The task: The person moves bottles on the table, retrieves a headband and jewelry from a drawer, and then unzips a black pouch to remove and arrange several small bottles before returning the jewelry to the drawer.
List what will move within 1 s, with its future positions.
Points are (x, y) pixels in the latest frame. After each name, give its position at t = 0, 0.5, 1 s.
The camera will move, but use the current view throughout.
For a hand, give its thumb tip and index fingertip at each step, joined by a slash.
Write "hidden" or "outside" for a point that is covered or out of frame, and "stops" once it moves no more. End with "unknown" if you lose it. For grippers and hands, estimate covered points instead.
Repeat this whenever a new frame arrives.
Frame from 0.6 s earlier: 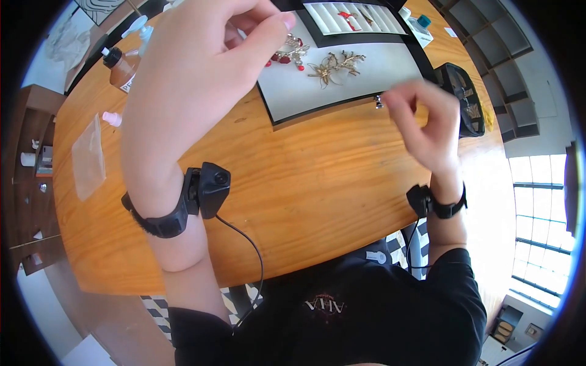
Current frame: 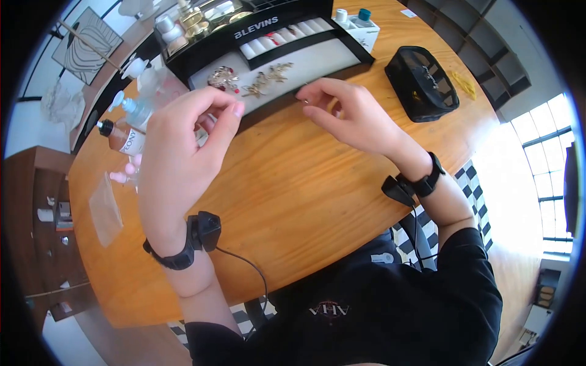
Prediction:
black jewelry drawer with white lining: (282, 70) (259, 57) (264, 61)
right hand: (310, 111)/(306, 99) (274, 76)/(275, 59) (283, 72)/(290, 74)

